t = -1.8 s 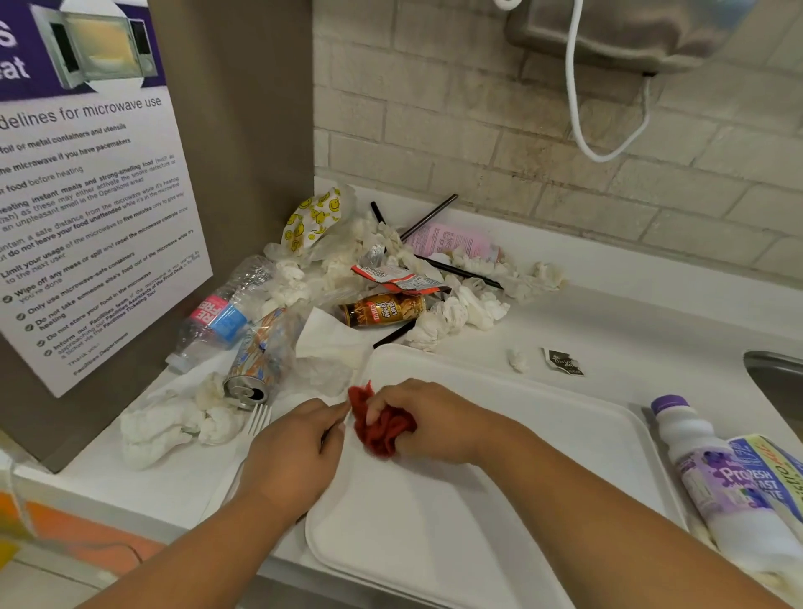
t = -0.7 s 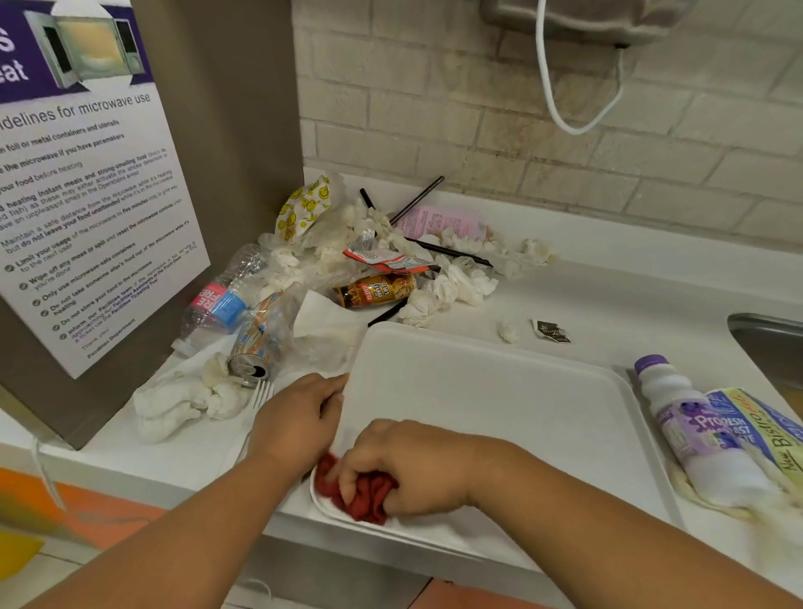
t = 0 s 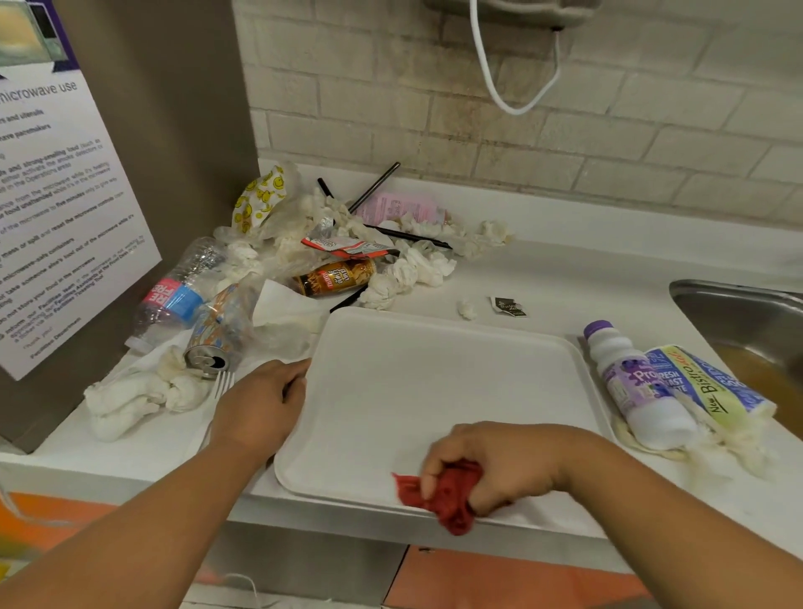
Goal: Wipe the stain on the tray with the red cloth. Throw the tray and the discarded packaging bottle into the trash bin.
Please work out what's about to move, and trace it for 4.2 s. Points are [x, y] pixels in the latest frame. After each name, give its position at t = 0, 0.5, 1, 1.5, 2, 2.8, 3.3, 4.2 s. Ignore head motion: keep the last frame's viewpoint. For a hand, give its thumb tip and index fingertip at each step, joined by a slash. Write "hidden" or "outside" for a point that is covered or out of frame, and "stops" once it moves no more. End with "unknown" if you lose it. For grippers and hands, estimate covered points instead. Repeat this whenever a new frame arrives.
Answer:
red cloth: [447, 493] [530, 521] [516, 515] [487, 468] [723, 530] outside outside outside
left hand: [298, 374]/[317, 354] [297, 374]/[314, 355] [299, 374]/[313, 355] [298, 373]/[313, 354] [300, 373]/[314, 356] [637, 477]/[679, 479] [670, 504]/[720, 510] [343, 407]/[342, 373]
right hand: [479, 505]/[423, 498] [546, 532]/[491, 511] [526, 524]/[483, 502] [484, 476]/[456, 445] [713, 470]/[699, 440] outside outside [613, 452]/[619, 433]

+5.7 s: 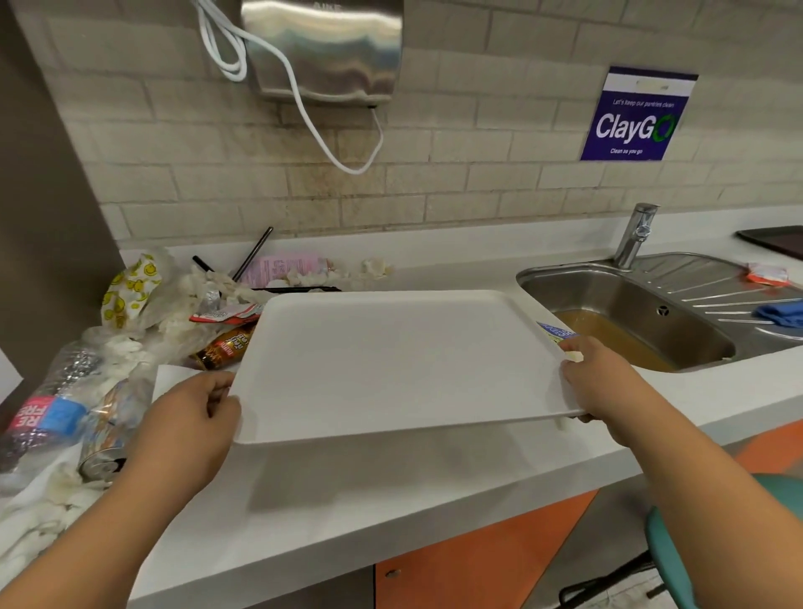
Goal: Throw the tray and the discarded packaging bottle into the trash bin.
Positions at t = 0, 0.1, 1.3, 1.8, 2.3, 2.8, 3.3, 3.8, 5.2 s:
white tray: [399, 362] [408, 351] [497, 259] [473, 273] [462, 273] [468, 265] [499, 253] stops
white bottle with purple cap: [499, 354] [499, 354] [499, 354] [499, 354] [499, 354] [499, 354] [499, 354] [499, 354] [452, 339]
blue Bistro paper cup: [556, 331] [556, 331] [556, 331] [556, 331] [556, 331] [556, 331] [556, 331] [515, 338] [534, 347]
small brown sachet: [402, 326] [402, 326] [402, 326] [402, 326] [402, 326] [402, 326] [401, 329] [422, 343] hidden
left hand: [231, 394]/[246, 376] [245, 380]/[258, 365] [403, 305]/[408, 300] [386, 312]/[381, 309] [369, 313]/[367, 297] [385, 315]/[377, 305] [392, 324]/[396, 329] [403, 338]/[424, 335] [476, 309]/[458, 304]
right hand: [573, 365]/[559, 346] [575, 355]/[558, 339] [578, 259]/[572, 252] [545, 285]/[543, 276] [533, 306]/[524, 287] [527, 293]/[529, 280] [509, 278]/[500, 273] [514, 316]/[517, 320] [531, 339]/[540, 310]

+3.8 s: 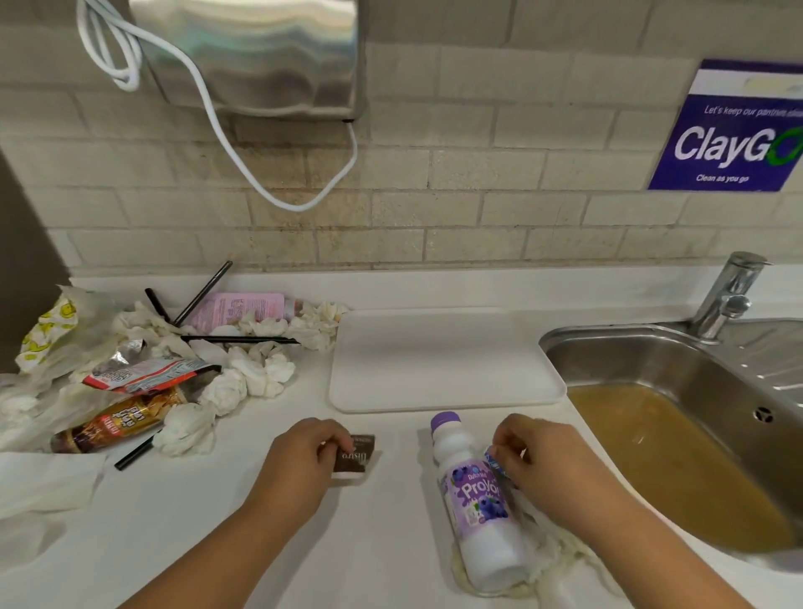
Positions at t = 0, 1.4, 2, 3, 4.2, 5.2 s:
white bottle with purple cap: [474, 501] [391, 456] [268, 469] outside outside hidden
blue Bistro paper cup: [498, 463] [535, 469] [406, 407] outside outside hidden
small brown sachet: [353, 456] hidden [213, 476] hidden outside hidden
left hand: [327, 444]/[352, 450] [414, 438]/[399, 416] [229, 499]/[230, 439] outside outside outside
right hand: [490, 441]/[495, 446] [521, 470]/[551, 414] [408, 391]/[421, 356] outside outside outside

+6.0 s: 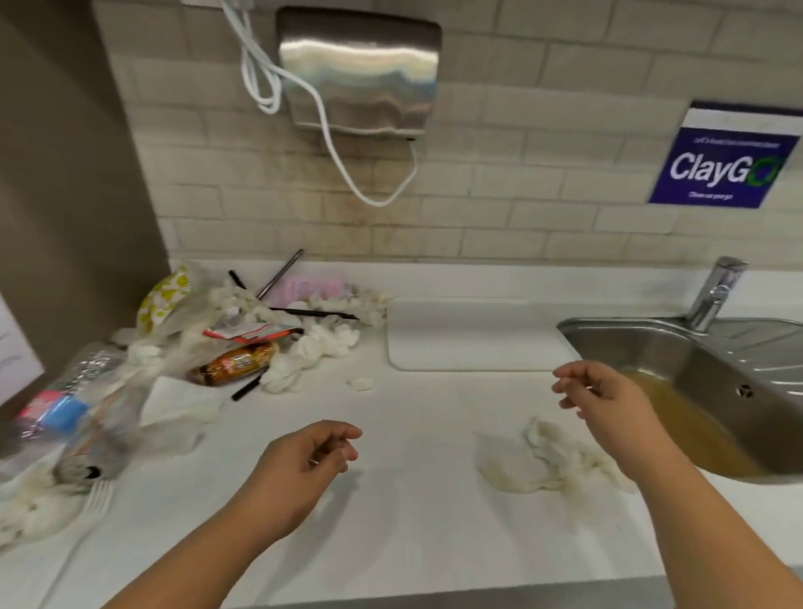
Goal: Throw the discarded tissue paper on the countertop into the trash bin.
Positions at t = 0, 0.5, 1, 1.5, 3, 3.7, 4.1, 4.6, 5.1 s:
crumpled white tissue: [552, 446] [552, 446] [559, 462] [505, 374] [409, 426] [132, 527] outside outside outside
long stained tissue strip: [546, 485] [546, 485] [546, 485] [546, 485] [547, 466] [278, 515] outside outside outside
left hand: [342, 452]/[363, 440] [507, 469]/[529, 447] [541, 457]/[564, 421] [514, 386]/[506, 380] [404, 430]/[412, 430] [141, 523]/[144, 519] outside outside outside
right hand: [568, 382]/[555, 377] [606, 474]/[598, 441] [632, 475]/[616, 456] [600, 466]/[593, 443] [569, 475]/[545, 468] [298, 491]/[266, 492] outside outside outside

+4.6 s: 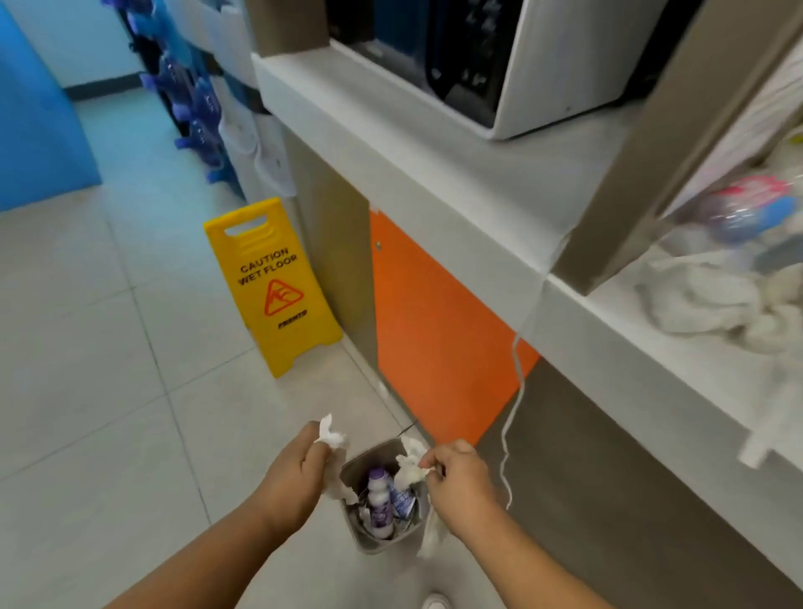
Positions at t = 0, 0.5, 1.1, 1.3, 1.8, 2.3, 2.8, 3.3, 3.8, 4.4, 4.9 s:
crumpled white tissue: [333, 448] [333, 478] [368, 480] [371, 488] hidden hidden hidden hidden hidden hidden hidden
long stained tissue strip: [413, 470] [388, 477] [392, 499] [392, 499] hidden hidden hidden hidden hidden hidden hidden
left hand: [325, 439]/[330, 458] [331, 480]/[333, 486] [360, 482]/[357, 464] [351, 467]/[350, 454] [429, 365]/[445, 356] [748, 313]/[792, 310] outside outside outside outside outside
right hand: [435, 470]/[419, 472] [402, 487]/[393, 481] [418, 489]/[405, 487] [422, 475]/[408, 469] [578, 393]/[567, 381] outside outside outside outside outside outside

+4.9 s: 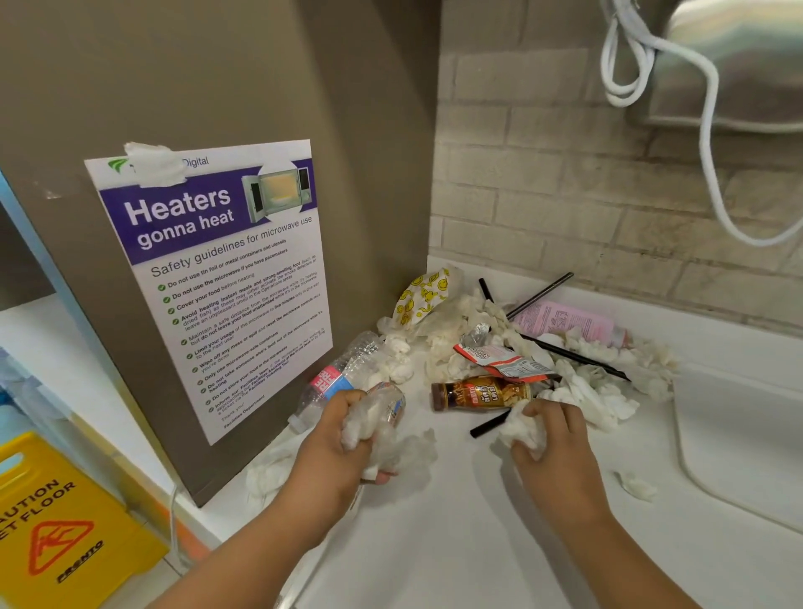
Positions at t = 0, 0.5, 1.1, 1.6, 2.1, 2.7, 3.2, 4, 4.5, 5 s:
white napkin with clear plastic wrapper: [386, 433] [331, 446] [58, 578] outside outside outside outside outside hidden hidden
white tissue wad: [522, 428] [432, 425] [225, 512] outside outside outside outside outside hidden hidden
left hand: [386, 441]/[384, 412] [321, 483]/[345, 436] outside/[45, 553] outside outside outside outside outside [157, 594]/[172, 578] [284, 504]/[292, 440]
right hand: [515, 444]/[523, 411] [422, 454]/[427, 414] outside/[97, 559] outside outside outside outside outside [273, 587]/[244, 577] [324, 573]/[306, 568]

